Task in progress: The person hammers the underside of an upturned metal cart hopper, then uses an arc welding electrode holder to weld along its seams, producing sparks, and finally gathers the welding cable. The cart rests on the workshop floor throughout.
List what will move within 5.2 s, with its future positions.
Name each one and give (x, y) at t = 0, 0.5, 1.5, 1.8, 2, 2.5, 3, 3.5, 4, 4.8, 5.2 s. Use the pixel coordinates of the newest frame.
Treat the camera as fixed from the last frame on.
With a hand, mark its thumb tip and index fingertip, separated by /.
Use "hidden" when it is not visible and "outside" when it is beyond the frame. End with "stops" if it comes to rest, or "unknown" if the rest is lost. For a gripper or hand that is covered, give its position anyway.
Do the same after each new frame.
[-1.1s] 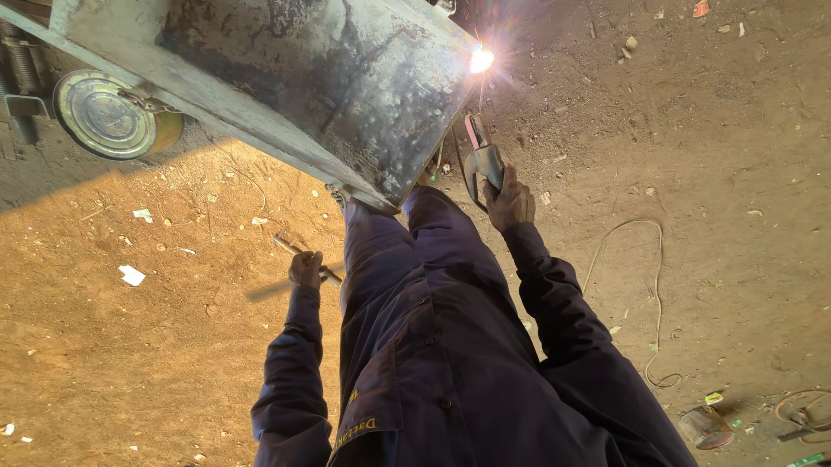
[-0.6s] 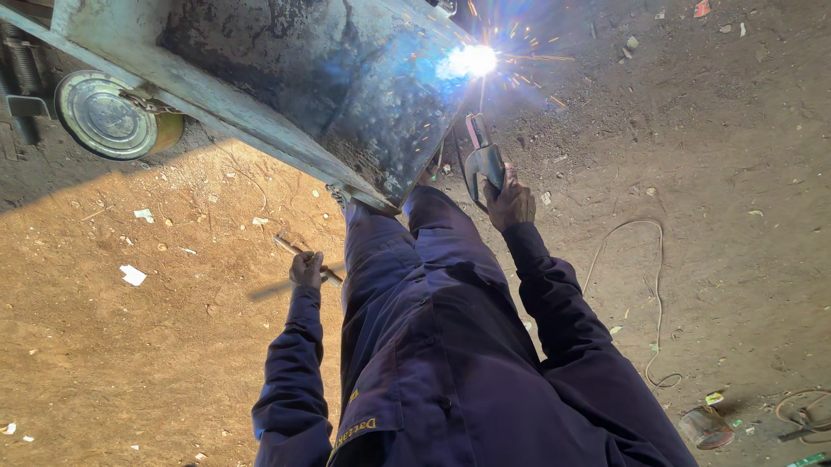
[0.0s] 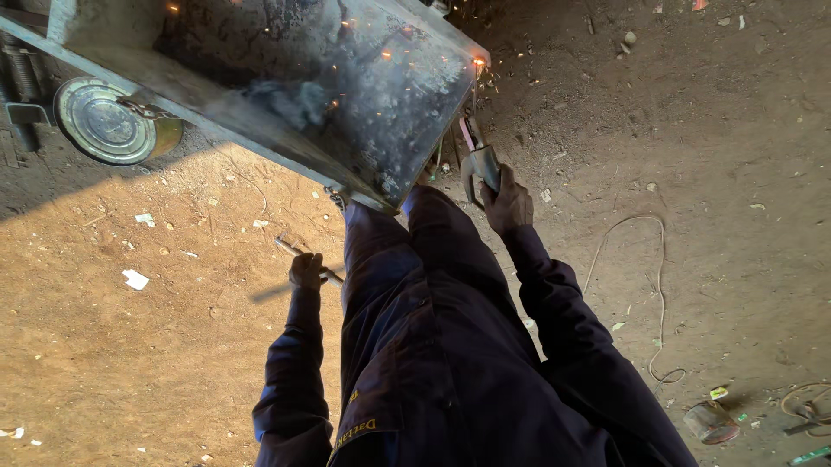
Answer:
welding electrode holder: (482, 163) (481, 164) (485, 161) (484, 160) (484, 160) (481, 163) (481, 162) (480, 161) (477, 154) (509, 221) (526, 243)
welding cable: (457, 156) (457, 156) (457, 156) (457, 156) (457, 156) (457, 156) (457, 156) hidden hidden (475, 233) (466, 262)
left hand: (323, 246)/(315, 245) (322, 246)/(316, 246) (322, 245)/(314, 246) (322, 245)/(314, 246) (321, 245)/(314, 246) (319, 246)/(313, 245) (318, 245)/(310, 244) (315, 246)/(308, 246) (314, 256)/(306, 255) (294, 243)/(286, 240) (315, 257)/(305, 256)
right hand: (481, 184)/(497, 164) (481, 183)/(495, 165) (483, 179)/(498, 160) (482, 177)/(497, 161) (483, 178)/(498, 162) (479, 182)/(494, 165) (480, 180)/(494, 164) (479, 181)/(496, 163) (478, 173)/(493, 157) (494, 225)/(509, 228) (504, 244)/(520, 242)

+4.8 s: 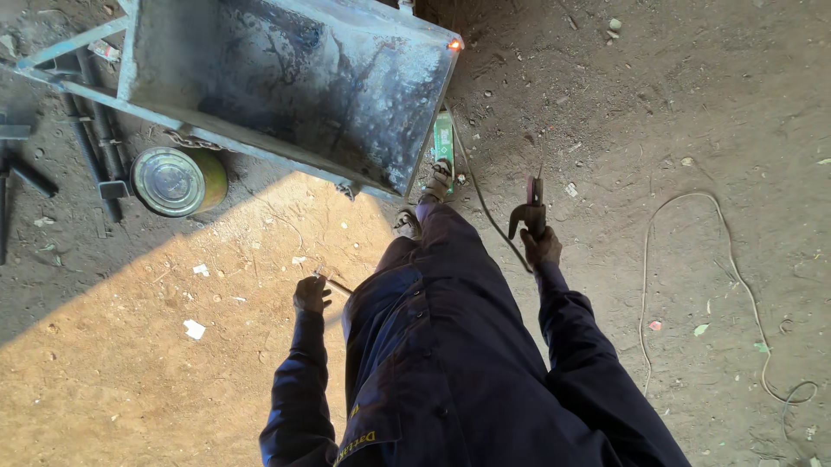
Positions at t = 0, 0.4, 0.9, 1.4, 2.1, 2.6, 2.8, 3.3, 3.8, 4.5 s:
welding electrode holder: (534, 218) (557, 236) (563, 198) (657, 124) outside outside outside outside outside outside
welding cable: (483, 205) (481, 232) (496, 185) (553, 168) (545, 93) (534, 43) (530, 14) outside outside outside
left hand: (327, 269)/(320, 269) (348, 283)/(340, 285) (363, 276)/(351, 281) (452, 200)/(437, 199) (582, 97)/(578, 79) (541, 58)/(524, 64) (526, 25)/(511, 42) (523, 12)/(511, 39) outside outside
right hand: (518, 224)/(536, 226) (533, 240)/(551, 237) (550, 208)/(568, 200) (647, 132)/(649, 120) outside outside outside outside outside outside

